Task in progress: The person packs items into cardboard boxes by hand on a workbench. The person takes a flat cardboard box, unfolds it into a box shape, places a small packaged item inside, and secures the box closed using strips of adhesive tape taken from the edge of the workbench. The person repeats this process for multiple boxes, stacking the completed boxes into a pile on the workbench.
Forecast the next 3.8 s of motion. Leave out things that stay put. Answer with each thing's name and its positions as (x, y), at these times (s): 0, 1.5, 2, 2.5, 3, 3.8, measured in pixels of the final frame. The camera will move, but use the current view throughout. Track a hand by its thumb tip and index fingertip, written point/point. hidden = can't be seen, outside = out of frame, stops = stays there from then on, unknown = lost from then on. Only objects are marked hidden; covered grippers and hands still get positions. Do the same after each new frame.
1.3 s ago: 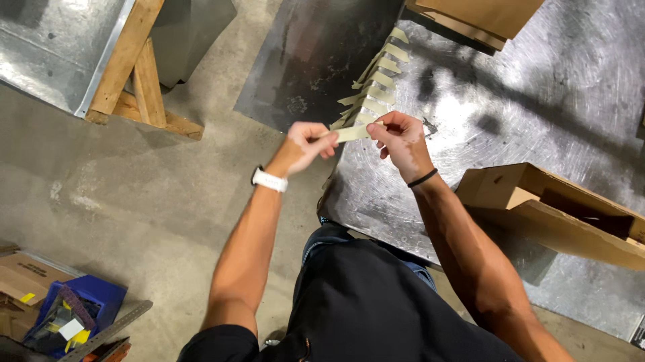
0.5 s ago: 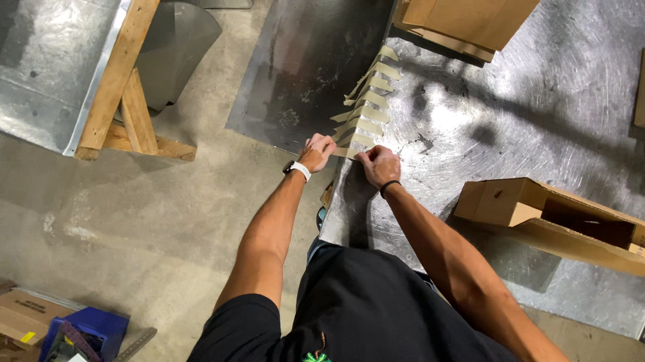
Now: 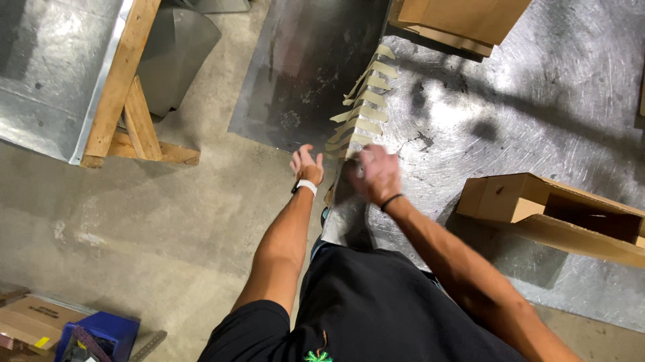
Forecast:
brown cardboard box: (554, 216) (561, 261) (586, 246) (572, 241) (592, 100) outside
left hand: (322, 156)/(314, 149) (529, 273)/(534, 251) (504, 289)/(522, 263) (579, 304)/(531, 269) (540, 185)/(517, 166) (471, 18)/(436, 34)
right hand: (349, 174)/(361, 163) (614, 286)/(632, 277) outside/(632, 242) (546, 256)/(538, 247) (600, 223)/(551, 215) (580, 246)/(540, 242)

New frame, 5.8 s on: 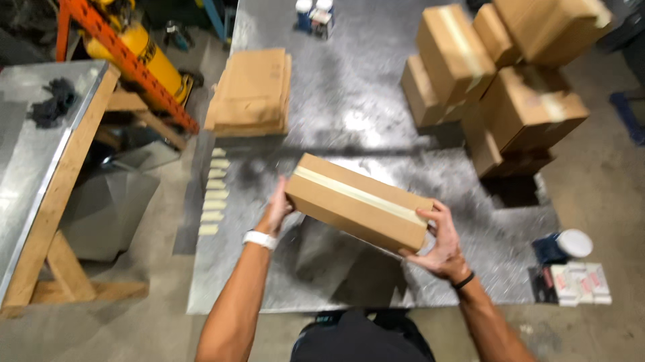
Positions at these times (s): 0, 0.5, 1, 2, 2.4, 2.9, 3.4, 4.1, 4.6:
brown cardboard box: (359, 204) (377, 240) (366, 241) (390, 246) (382, 240) (378, 232) (359, 230) stops
strip of masking tape: (358, 194) (371, 238) (362, 241) (404, 239) (419, 233) (588, 239) (363, 283) (169, 250) (199, 240)
left hand: (283, 180)/(293, 181) (324, 259)/(323, 251) (324, 251)/(323, 248) (333, 251)/(331, 244) (372, 265)/(352, 231) (368, 249)/(366, 221) (369, 283)/(370, 275) (162, 254)/(167, 252) (191, 244)/(198, 245)
right hand: (399, 252)/(420, 210) (399, 259)/(411, 214) (379, 257)/(400, 215) (336, 247)/(335, 241) (446, 215)/(442, 205) outside (378, 253)/(377, 249) (200, 239)/(202, 236) (223, 234)/(227, 235)

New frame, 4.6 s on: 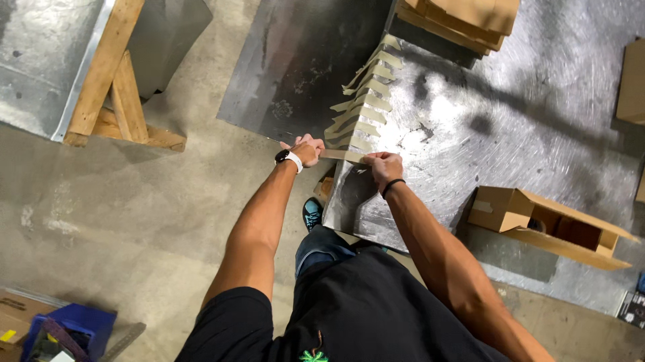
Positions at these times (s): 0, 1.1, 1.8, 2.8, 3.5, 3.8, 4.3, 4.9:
brown cardboard box: (549, 226) (549, 226) (565, 234) (578, 235) (564, 230) (566, 230) (575, 249) (566, 230)
blue jar with white lid: hidden hidden (534, 230) outside outside outside stops
strip of masking tape: (341, 155) (364, 160) stops
left hand: (319, 152)/(324, 154) (315, 170)/(319, 148) (545, 250)/(555, 214) (555, 253)/(558, 209) (547, 250)/(550, 205) (549, 252)/(550, 208) (538, 251)/(539, 224) (503, 235)/(509, 218)
right hand: (365, 158)/(368, 159) (499, 217)/(508, 205) (549, 252)/(565, 217) outside outside outside (612, 274)/(616, 254) (626, 252)/(636, 236)

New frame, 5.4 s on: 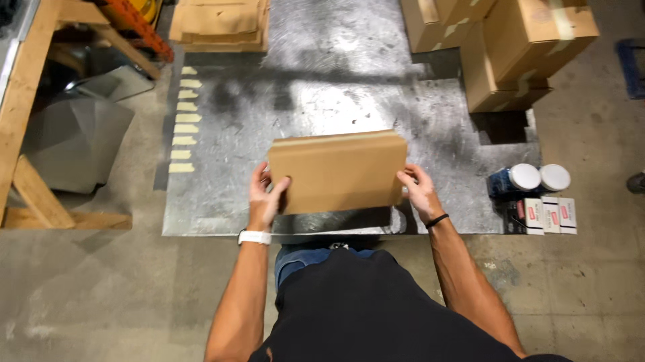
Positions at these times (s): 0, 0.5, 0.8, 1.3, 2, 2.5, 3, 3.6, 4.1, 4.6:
brown cardboard box: (338, 173) (366, 167) (368, 160) (362, 156) (353, 153) (356, 151) (354, 149) (342, 155) stops
strip of masking tape: (336, 140) (363, 169) (363, 160) (358, 151) (376, 143) (383, 138) (600, 74) (237, 160) (144, 192) (196, 185)
left hand: (284, 178)/(264, 167) (293, 200)/(286, 170) (302, 185)/(300, 177) (284, 176)/(290, 177) (301, 146)/(301, 148) (350, 171)/(323, 130) (359, 163)/(323, 118) (229, 191)/(244, 186) (129, 191)/(134, 193) (187, 189)/(194, 190)
right hand: (402, 168)/(398, 164) (415, 159)/(419, 162) (417, 143)/(423, 151) (389, 148)/(430, 132) (305, 155)/(309, 136) (388, 99)/(382, 86) (603, 67)/(608, 45) (242, 120)/(246, 122) (167, 187)/(171, 188) (201, 178)/(206, 180)

